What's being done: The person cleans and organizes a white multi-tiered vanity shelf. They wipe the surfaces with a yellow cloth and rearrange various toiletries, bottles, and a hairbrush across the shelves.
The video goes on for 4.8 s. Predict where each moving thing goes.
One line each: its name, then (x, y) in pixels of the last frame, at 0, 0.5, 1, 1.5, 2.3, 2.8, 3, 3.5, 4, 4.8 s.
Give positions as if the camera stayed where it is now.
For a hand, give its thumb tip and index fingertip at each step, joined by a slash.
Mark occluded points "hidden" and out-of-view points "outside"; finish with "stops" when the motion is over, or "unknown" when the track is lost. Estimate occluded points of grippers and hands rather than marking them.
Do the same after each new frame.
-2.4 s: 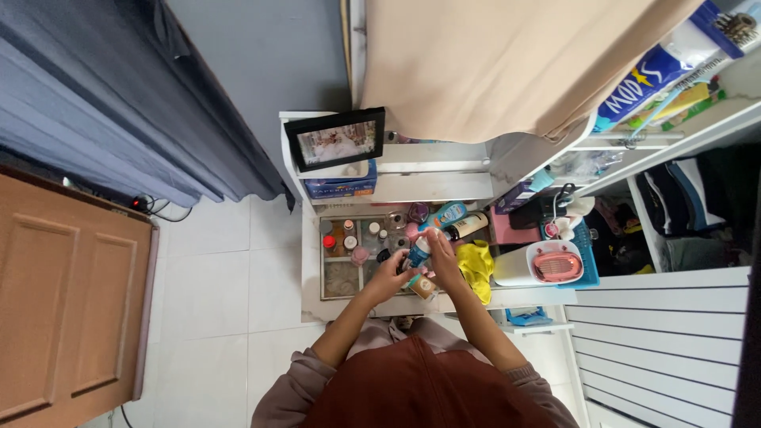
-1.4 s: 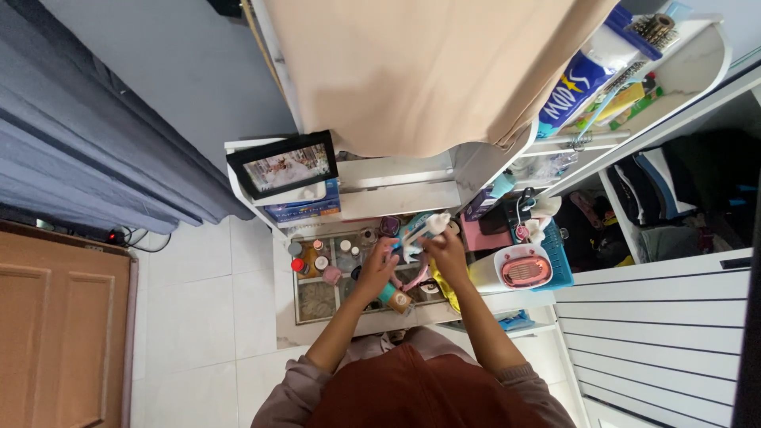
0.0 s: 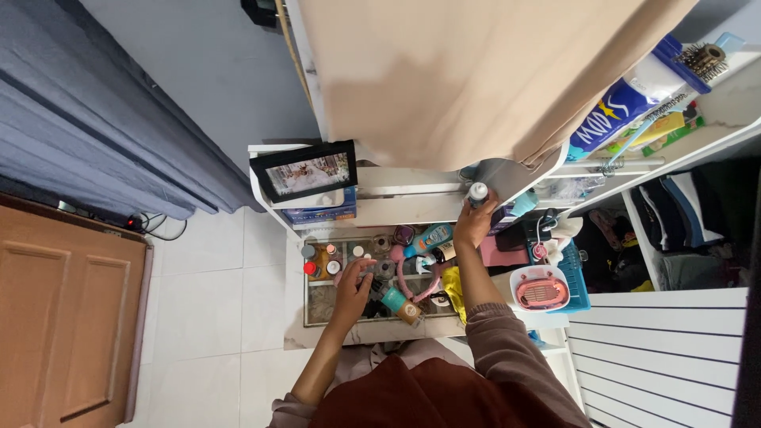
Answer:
small white bottle with blue label: (476, 196) (453, 201) (435, 203) stops
light blue bottle with blue cap: (430, 239) (430, 239) (430, 239) (415, 249) (433, 257) (416, 275) (414, 274) (422, 279) (417, 272) (426, 288)
yellow cloth: (453, 291) (453, 291) (453, 291) (453, 291) (453, 291) (453, 291) (452, 283) (458, 264) (429, 301) (450, 268)
left hand: (372, 275)/(375, 262) (371, 280)/(373, 268) (368, 281)/(370, 269) (358, 286)/(360, 274) (390, 274)/(392, 262) (419, 274)/(417, 262) (412, 269)/(414, 260) (401, 261)/(412, 252) (392, 256)/(400, 247) (404, 264)/(415, 259)
right hand: (465, 200)/(490, 189) (445, 206)/(465, 191) (429, 240)/(430, 232) (428, 246)/(417, 236) (431, 254)/(440, 237) (447, 266)/(450, 259) (447, 304)/(452, 272) (460, 264)/(449, 242) (405, 291)/(412, 276) (422, 263)/(430, 251)

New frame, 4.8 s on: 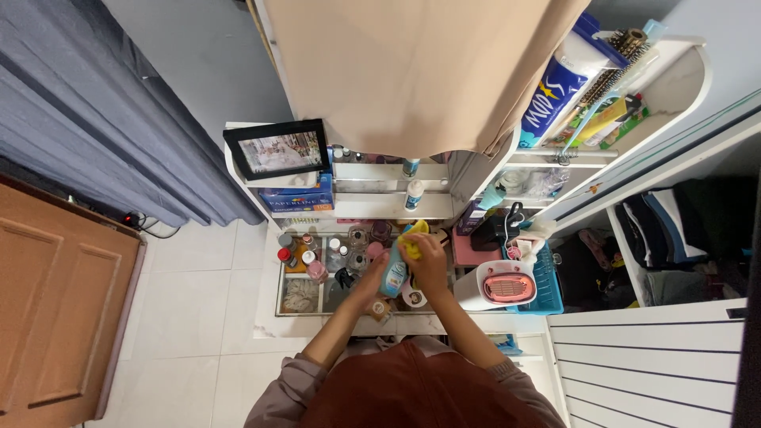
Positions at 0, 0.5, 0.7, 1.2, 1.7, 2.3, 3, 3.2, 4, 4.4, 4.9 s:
light blue bottle with blue cap: (396, 265) (386, 259) (394, 265) (389, 262) (388, 240) (384, 238) (388, 264) (392, 265) (383, 262) (385, 256) (382, 244)
yellow cloth: (413, 238) (395, 250) (411, 236) (403, 245) (390, 258) (389, 260) (401, 247) (406, 235) (394, 243) (394, 229) (415, 265)
left hand: (384, 253)/(396, 252) (369, 248)/(387, 245) (381, 252)/(395, 249) (378, 252)/(390, 254) (368, 251)/(388, 251) (368, 244)/(387, 246) (378, 251)/(392, 254) (385, 254)/(395, 243) (374, 249)/(377, 243) (374, 244)/(384, 239) (384, 248)/(375, 228)
right hand: (398, 248)/(406, 237) (380, 272)/(380, 258) (400, 248)/(401, 233) (385, 265)/(386, 251) (381, 280)/(377, 261) (379, 281)/(376, 265) (388, 262)/(390, 249) (405, 235)/(407, 223) (387, 260)/(385, 248) (387, 255)/(383, 235) (413, 274)/(412, 262)

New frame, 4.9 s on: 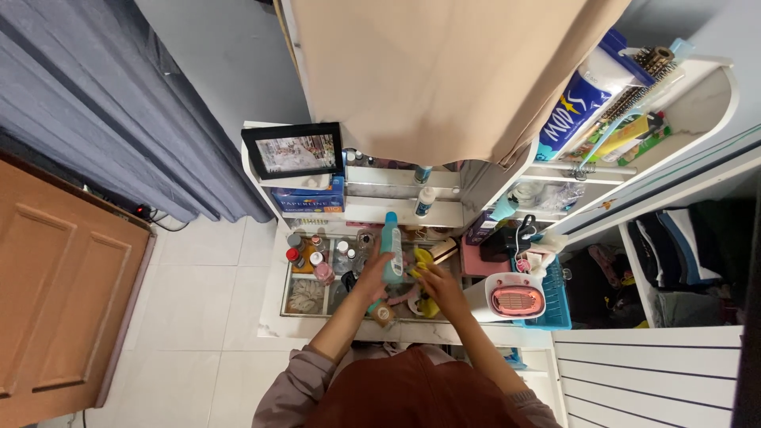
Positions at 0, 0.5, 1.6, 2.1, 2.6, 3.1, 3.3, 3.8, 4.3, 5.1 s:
light blue bottle with blue cap: (391, 248) (423, 251) (458, 206) (460, 209) (457, 204) (455, 195) (452, 194) (455, 193) (460, 193) (463, 194)
yellow cloth: (424, 275) (447, 287) stops
left hand: (393, 253)/(385, 232) (420, 282)/(420, 239) (377, 277)/(385, 254) (378, 274)/(386, 254) (378, 279)/(382, 259) stops
right hand: (420, 281)/(420, 269) (412, 267)/(411, 255) (444, 210)/(466, 203) (449, 224)/(473, 210) (450, 219)/(455, 214) (444, 211)/(449, 208) (438, 211)/(437, 201) (438, 217)/(436, 199) (443, 217)/(440, 200) (426, 214)/(446, 204)

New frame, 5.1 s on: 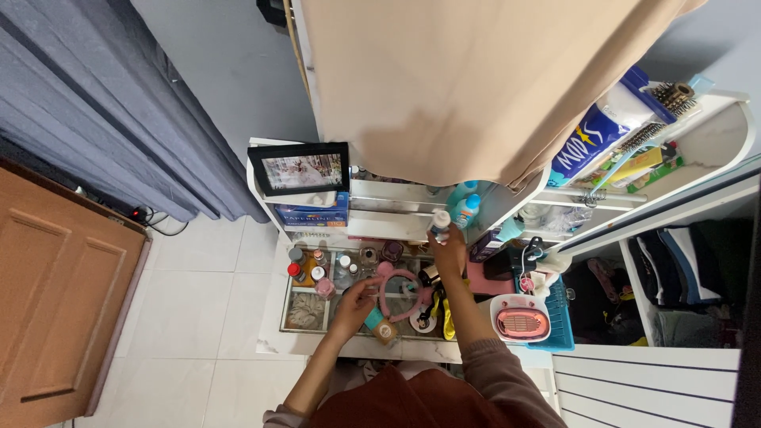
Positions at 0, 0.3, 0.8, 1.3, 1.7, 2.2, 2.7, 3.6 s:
small white bottle with blue label: (440, 226) (463, 231) (473, 226) stops
teal and gold bottle with black pump: (378, 323) (378, 323) (378, 323) (378, 323) (378, 323) (362, 319) (366, 327) (436, 230)
left hand: (373, 301)/(379, 281) (373, 300)/(380, 280) (370, 303)/(376, 282) (363, 300)/(366, 281) (333, 300)/(335, 281) (318, 312)/(321, 297) (321, 312)/(325, 297) (318, 306)/(322, 290)
right hand: (426, 232)/(446, 222) (447, 238)/(471, 228) (458, 234)/(472, 237) (459, 236)/(467, 239) (428, 256)/(434, 251) (364, 336)/(372, 302) (364, 338)/(374, 304) (424, 233)/(450, 220)

